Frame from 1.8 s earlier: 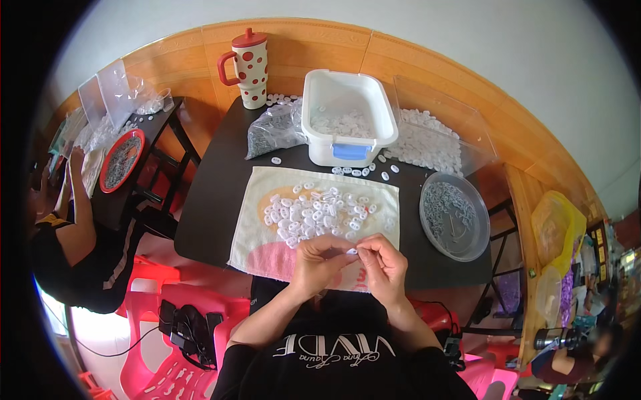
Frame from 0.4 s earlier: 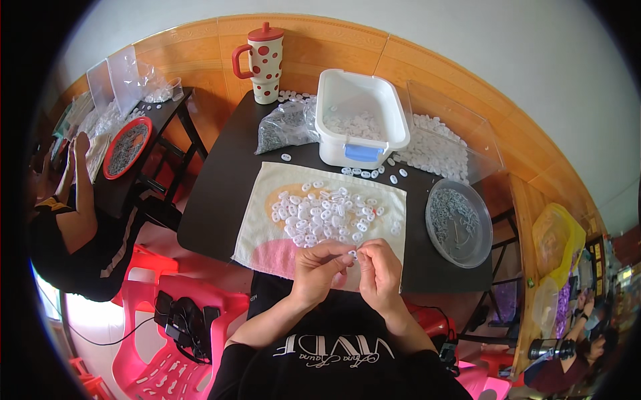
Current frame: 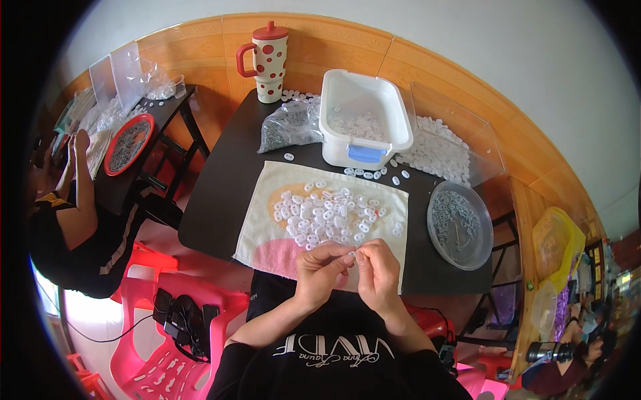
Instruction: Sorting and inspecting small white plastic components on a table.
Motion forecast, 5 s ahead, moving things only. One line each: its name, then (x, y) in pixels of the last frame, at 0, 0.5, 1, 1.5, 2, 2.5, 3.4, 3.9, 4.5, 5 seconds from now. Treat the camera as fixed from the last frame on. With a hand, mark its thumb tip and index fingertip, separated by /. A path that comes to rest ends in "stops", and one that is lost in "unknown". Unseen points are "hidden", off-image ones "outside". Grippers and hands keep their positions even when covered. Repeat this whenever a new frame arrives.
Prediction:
white oval plastic piece: (353, 254) (328, 247) (335, 251) (339, 249) (351, 255) (350, 258) (349, 261) (354, 264) (354, 272) (349, 297)
white oval plastic piece: hidden hidden hidden hidden (360, 247) (355, 254) (354, 258) (358, 262) (356, 270) (351, 296)
left hand: (349, 259)/(352, 251) (323, 253)/(326, 242) (332, 258)/(335, 244) (335, 253)/(339, 242) (346, 261)/(351, 249) (347, 263)/(350, 251) (350, 269)/(350, 248) (345, 273)/(351, 253) (349, 282)/(352, 264) (351, 301)/(350, 286)
right hand: (360, 253)/(361, 252) (370, 257)/(366, 250) (373, 263)/(372, 260) (372, 253)/(369, 250) (368, 251)/(365, 243) (361, 258)/(360, 251) (357, 271)/(356, 255) (356, 275)/(359, 253) (361, 276)/(361, 260) (356, 300)/(357, 286)

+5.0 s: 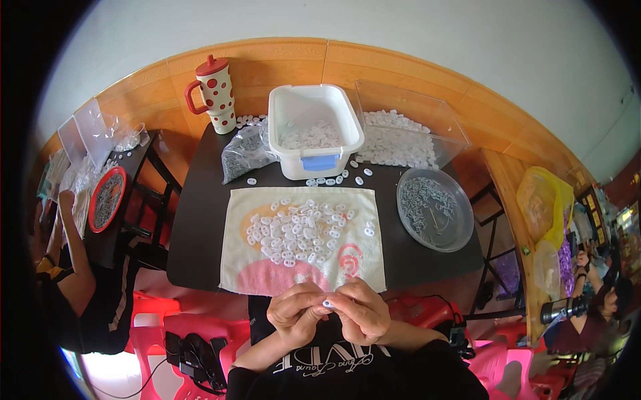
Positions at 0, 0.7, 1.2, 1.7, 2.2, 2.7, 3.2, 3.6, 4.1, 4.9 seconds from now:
left hand: (331, 308)/(327, 293) (308, 287)/(304, 268) (314, 282)/(315, 269) (318, 282)/(321, 271) (312, 268)/(312, 256) (315, 259)/(316, 255) (312, 261)/(315, 257) (313, 264)/(316, 260) (316, 266)/(318, 262) (318, 268)/(320, 252)
right hand: (335, 306)/(329, 293) (381, 158)/(378, 153) (354, 236)/(340, 229) (336, 236)/(330, 230) (338, 238)/(333, 235) (334, 259)/(332, 254) (431, 217)/(427, 215) (430, 221)/(424, 218) (432, 219)/(430, 217) (333, 257)/(324, 246)

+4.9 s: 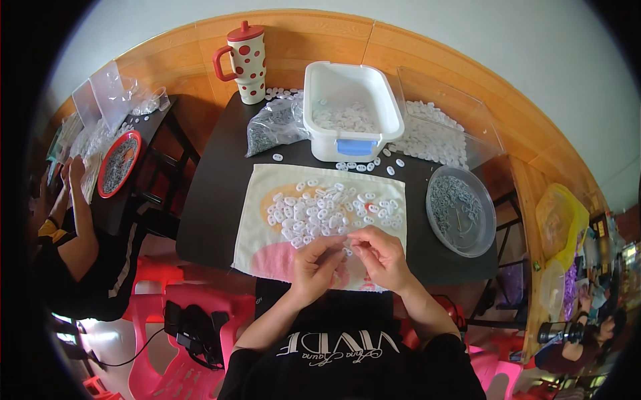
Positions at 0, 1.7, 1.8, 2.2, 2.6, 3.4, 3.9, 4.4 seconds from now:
white oval plastic piece: (348, 251) (350, 253) (350, 253) (336, 244) (338, 245) (340, 247) (344, 248) (347, 251)
white oval plastic piece: hidden hidden hidden hidden hidden (370, 234) (368, 236) (356, 240)
left hand: (338, 256)/(343, 240) (341, 256)/(346, 246) (340, 257)/(345, 246) (330, 249)/(330, 233) (333, 250)/(334, 236) (334, 251)/(336, 237) (336, 252)/(339, 238) (339, 255)/(343, 242)
right hand: (357, 248)/(350, 236) (355, 252)/(348, 244) (355, 252)/(348, 244) (360, 248)/(356, 242) (372, 250)/(366, 245) (372, 235)/(371, 232) (371, 241)/(366, 233) (359, 241)/(355, 234)

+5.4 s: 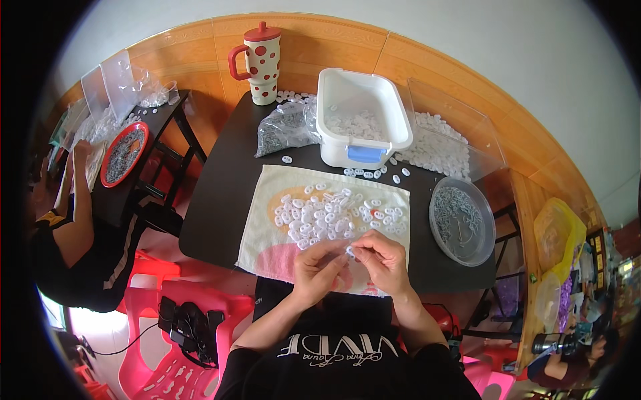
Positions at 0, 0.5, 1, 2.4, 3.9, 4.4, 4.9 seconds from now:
white oval plastic piece: (350, 254) (351, 254) (350, 259) (435, 115) hidden hidden hidden
white oval plastic piece: (351, 250) (353, 252) (351, 257) (435, 115) hidden hidden hidden
left hand: (342, 259)/(346, 243) (344, 260)/(348, 243) (343, 264)/(346, 254) (339, 274)/(344, 259) (340, 291)/(352, 283) (332, 274)/(338, 264) (340, 259)/(348, 253)
right hand: (356, 252)/(354, 246) (354, 262)/(354, 244) (353, 264)/(352, 249) (448, 139)/(447, 130) (363, 219)/(355, 214) (343, 219)/(343, 214) (361, 269)/(360, 256)

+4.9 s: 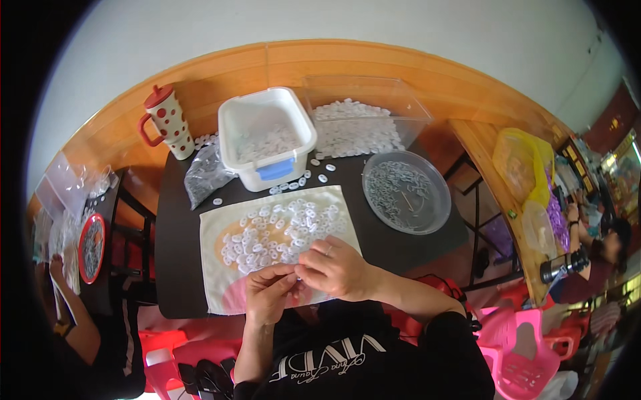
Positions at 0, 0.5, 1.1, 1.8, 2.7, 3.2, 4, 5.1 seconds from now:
white oval plastic piece: (298, 277) (307, 261) (308, 267) (314, 266) (325, 257) (310, 261) stops
left hand: (291, 275)/(296, 267) (300, 262)/(301, 260) (304, 270)/(303, 262) (311, 272)/(311, 264) (326, 259)/(329, 253) (307, 266)/(303, 248) (311, 266)/(309, 256) (306, 267)/(305, 255)
right hand: (311, 279)/(304, 267) (390, 214)/(389, 212) (406, 210)/(402, 210) (409, 212)/(404, 210) (410, 185)/(410, 183) (318, 249)/(315, 250) (317, 257)/(317, 259) (349, 243)/(346, 241)

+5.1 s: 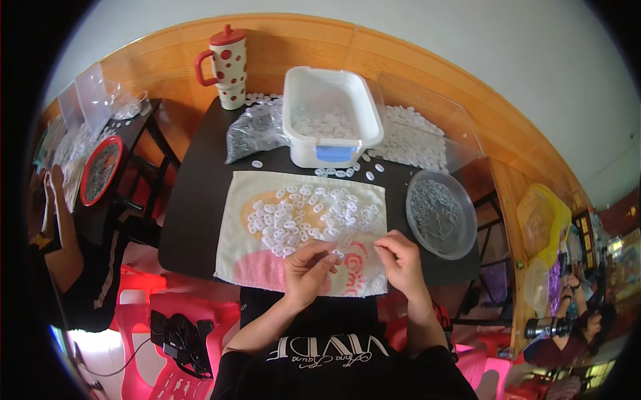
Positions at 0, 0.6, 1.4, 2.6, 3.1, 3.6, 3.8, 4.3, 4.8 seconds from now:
right hand: (379, 247)/(377, 243) (368, 250)/(364, 243) (367, 256)/(358, 248) (362, 245)/(361, 241) (353, 245)/(353, 241) stops

